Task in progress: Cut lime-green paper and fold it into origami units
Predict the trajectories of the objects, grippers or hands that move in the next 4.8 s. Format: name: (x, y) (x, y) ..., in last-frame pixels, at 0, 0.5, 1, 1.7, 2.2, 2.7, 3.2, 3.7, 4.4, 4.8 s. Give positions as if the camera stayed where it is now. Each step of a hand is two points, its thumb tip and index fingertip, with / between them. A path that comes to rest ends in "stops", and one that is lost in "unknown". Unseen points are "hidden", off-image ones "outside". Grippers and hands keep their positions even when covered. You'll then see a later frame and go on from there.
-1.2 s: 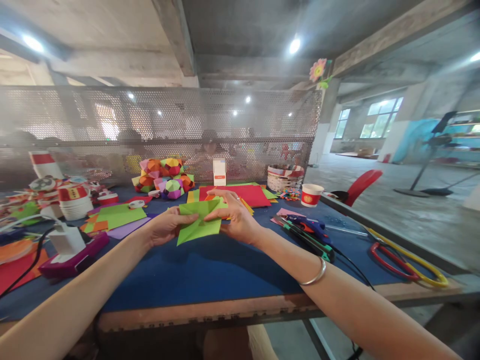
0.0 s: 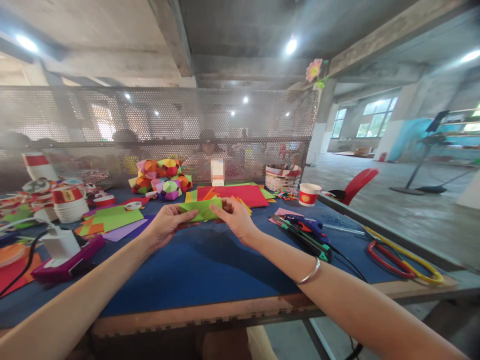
left hand: (202, 212)/(200, 210) (203, 213)/(200, 210) (202, 211)/(199, 211) (202, 212)/(201, 211) (204, 211)/(202, 211) (203, 212)/(202, 210) (204, 210)/(202, 211) (204, 209)/(203, 210) (208, 221)/(207, 214) (209, 221)/(204, 216)
right hand: (208, 207)/(213, 205) (207, 209)/(215, 216) (207, 208)/(216, 217) (207, 208)/(216, 216) (210, 206)/(221, 218) stops

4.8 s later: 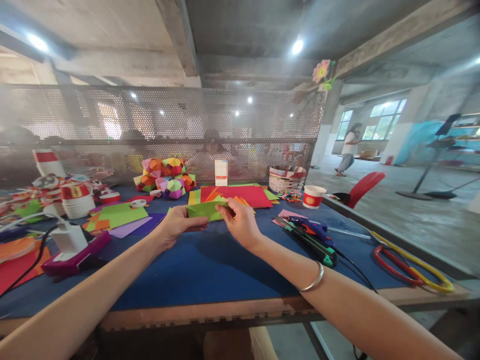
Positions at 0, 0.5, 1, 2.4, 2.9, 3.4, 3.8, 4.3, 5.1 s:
left hand: (213, 220)/(208, 215) (212, 219)/(207, 212) (213, 222)/(208, 215) (209, 229)/(208, 220) (209, 228)/(207, 220) (207, 227)/(205, 216) (206, 229)/(204, 217) (204, 228)/(202, 216) (210, 233)/(202, 235)
right hand: (216, 204)/(226, 216) (203, 221)/(209, 221) (205, 222)/(209, 220) (203, 228)/(210, 226) (205, 227)/(208, 222) (205, 224)/(214, 223) (204, 224)/(214, 223) (206, 224)/(216, 224) (204, 235)/(211, 230)

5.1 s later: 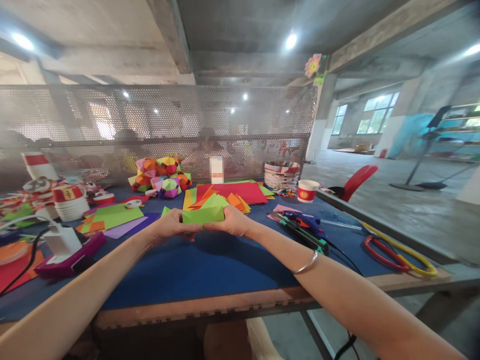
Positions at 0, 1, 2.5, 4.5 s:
lime-green creased origami paper: (203, 215) (214, 236) (212, 238) (203, 233)
left hand: (205, 230)/(197, 232) (205, 246)/(215, 252) (200, 243)/(219, 253) (204, 217)/(212, 227)
right hand: (199, 232)/(207, 227) (222, 248)/(222, 233) (217, 247)/(223, 240) (208, 222)/(203, 223)

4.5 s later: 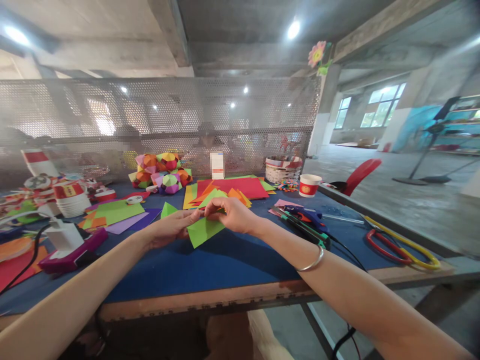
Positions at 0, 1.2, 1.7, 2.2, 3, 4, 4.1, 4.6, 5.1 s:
lime-green creased origami paper: (204, 228) (207, 207) (205, 208) (199, 209) (195, 207) (200, 204) (200, 204) (200, 201) (200, 199)
left hand: (205, 211)/(213, 222) (206, 217)/(209, 208) (207, 213)/(211, 209) (199, 208)/(203, 203) (198, 217)/(197, 206) (200, 227)/(205, 207) (202, 225)/(206, 207) (204, 224)/(203, 208) (202, 219)/(199, 204)
right hand: (209, 217)/(204, 218) (203, 201)/(215, 192) (204, 206)/(210, 194) (212, 211)/(210, 191) (210, 221)/(196, 217) (201, 215)/(210, 217) (202, 214)/(210, 216) (203, 213)/(212, 216) (201, 206)/(202, 206)

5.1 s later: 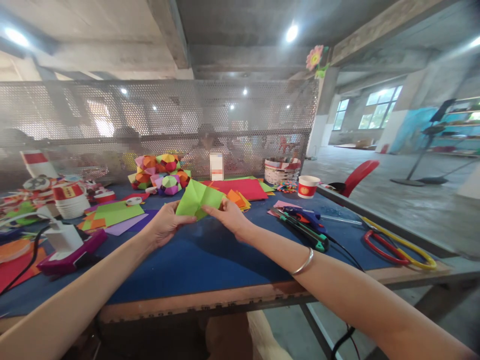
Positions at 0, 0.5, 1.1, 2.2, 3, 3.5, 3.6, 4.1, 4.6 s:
lime-green creased origami paper: (199, 200) (200, 200) (200, 200) (200, 201) (198, 199) (204, 195) (209, 193) (204, 196) (203, 196)
left hand: (201, 220)/(199, 205) (203, 220)/(200, 207) (205, 219)/(201, 211) (204, 223)/(202, 212) (204, 221)/(201, 208) (204, 220)/(202, 201) (200, 217)/(200, 188) (199, 215)/(204, 218) (200, 214)/(202, 216)

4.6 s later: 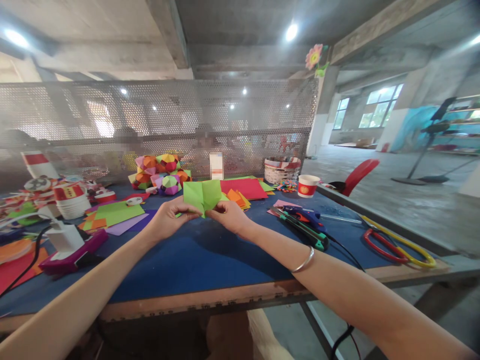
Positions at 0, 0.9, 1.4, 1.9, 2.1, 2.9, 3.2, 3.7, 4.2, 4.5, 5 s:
left hand: (200, 213)/(202, 216) (203, 216)/(198, 210) (205, 217)/(198, 211) (202, 217)/(197, 210) (203, 217)/(196, 207) (205, 219)/(201, 218) (205, 216)/(201, 217) (205, 214)/(198, 215) (206, 214)/(200, 219) (206, 212)/(199, 216) (204, 210)/(196, 214)
right hand: (204, 213)/(215, 219) (202, 221)/(201, 223) (203, 223)/(203, 229) (200, 226)/(201, 231) (196, 224)/(200, 229) (192, 232)/(199, 227) (192, 228)/(200, 228) (193, 221)/(201, 228) (191, 224)/(196, 222) (193, 222)/(200, 223) (193, 220)/(200, 222)

